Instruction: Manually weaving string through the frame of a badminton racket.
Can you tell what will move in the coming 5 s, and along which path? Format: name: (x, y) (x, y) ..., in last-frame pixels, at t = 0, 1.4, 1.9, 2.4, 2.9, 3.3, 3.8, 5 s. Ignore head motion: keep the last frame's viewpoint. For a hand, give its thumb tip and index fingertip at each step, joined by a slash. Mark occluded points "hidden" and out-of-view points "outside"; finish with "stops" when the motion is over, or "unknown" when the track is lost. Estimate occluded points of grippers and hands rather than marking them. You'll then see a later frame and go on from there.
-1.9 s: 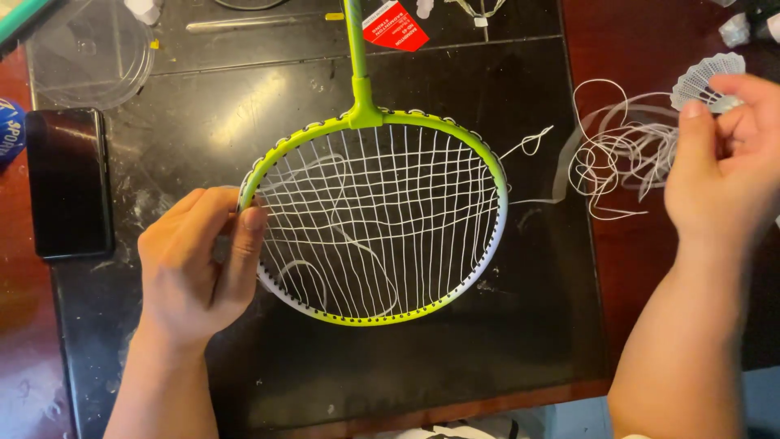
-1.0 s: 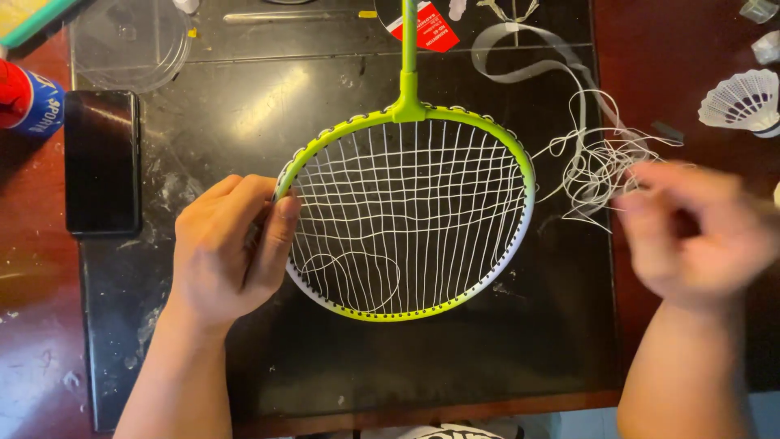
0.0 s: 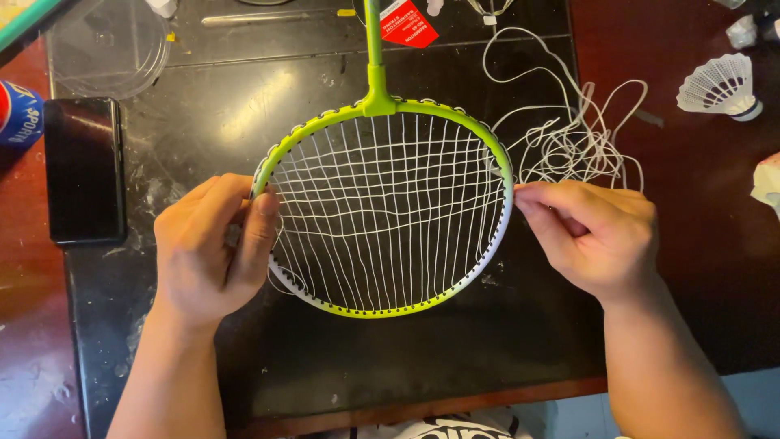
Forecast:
long white racket string: (573, 149) (558, 147) (550, 134) (545, 139) (543, 139) (540, 137) (545, 136) (533, 115)
right hand: (528, 195)/(531, 187) (633, 128)/(637, 132) (527, 196)/(533, 177) (534, 192)/(546, 198) (556, 174)/(576, 203) (556, 168)/(575, 202) (542, 187)/(554, 190) (525, 143)/(520, 134)

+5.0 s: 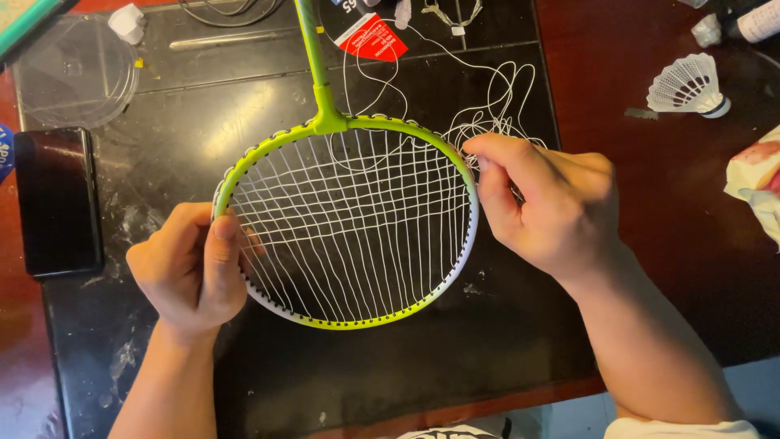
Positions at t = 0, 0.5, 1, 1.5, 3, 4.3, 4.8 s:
green and white badminton racket: (346, 213) (348, 217) (339, 221) (346, 236) (363, 218) (351, 219) (346, 219)
long white racket string: (490, 128) (491, 126) (502, 143) (495, 142) (480, 151) (473, 145) (498, 161)
left hand: (223, 212)/(235, 218) (228, 212)/(236, 220) (220, 210)/(231, 219) (221, 214)/(234, 220) (217, 233)/(244, 230) (209, 228)/(233, 222) (225, 225)/(230, 203)
right hand: (485, 155)/(478, 147) (502, 143)/(497, 134) (533, 156)/(545, 142) (605, 183)/(577, 206) (536, 120)/(538, 134) (488, 183)/(491, 155) (621, 207)/(602, 208)

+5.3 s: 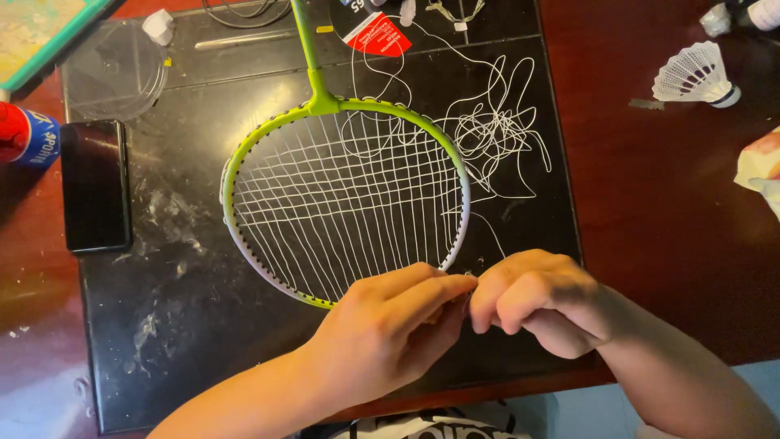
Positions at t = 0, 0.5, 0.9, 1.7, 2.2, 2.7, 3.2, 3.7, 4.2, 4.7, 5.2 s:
left hand: (457, 323)/(470, 282) (465, 315)/(477, 285) (453, 287)/(457, 268) (447, 262)/(449, 234) (447, 263)/(449, 235) (447, 263)/(449, 236) (448, 264)/(448, 237) (448, 264)/(448, 239) (445, 264)/(447, 234) (443, 262)/(445, 227) (442, 265)/(445, 228)
right hand: (502, 321)/(511, 329) (503, 314)/(511, 317) (481, 273)/(480, 258) (488, 210)/(493, 205) (493, 207)/(496, 203) (494, 209)/(496, 207) (488, 212)/(490, 210) (495, 208)/(494, 204) (480, 217)/(477, 208) (480, 225)/(475, 212) (483, 227)/(474, 213)

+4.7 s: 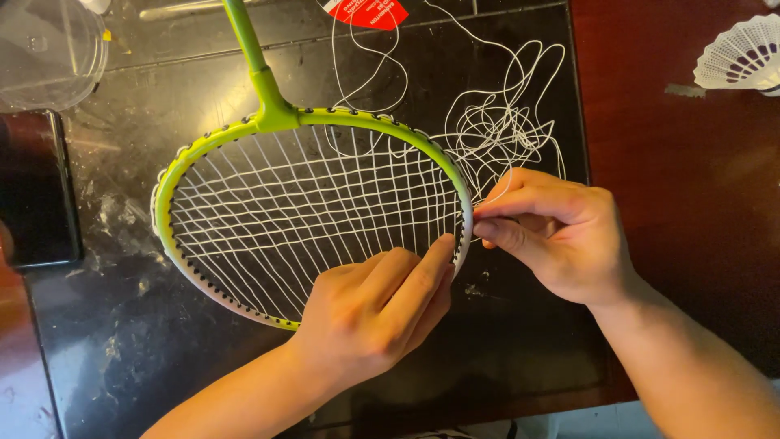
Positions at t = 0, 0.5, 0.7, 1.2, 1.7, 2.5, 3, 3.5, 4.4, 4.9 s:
green and white badminton racket: (312, 212) (317, 216) (320, 217) (322, 217) (325, 215) (327, 216) stops
left hand: (443, 277)/(445, 240) (440, 280)/(445, 241) (441, 283)/(445, 244) (441, 288)/(446, 247) (445, 295)/(452, 254) (439, 294)/(444, 256) (436, 293)/(445, 245) (423, 290)/(442, 239) (440, 290)/(445, 246) (438, 288)/(450, 239)
right hand: (486, 232)/(481, 216) (490, 234)/(480, 218) (496, 232)/(493, 198) (476, 235)/(468, 222) (466, 227)/(475, 227) (467, 236)/(466, 226) (468, 232)/(471, 228) (476, 216)/(485, 211) (474, 231)/(467, 226) (472, 230)/(466, 224)

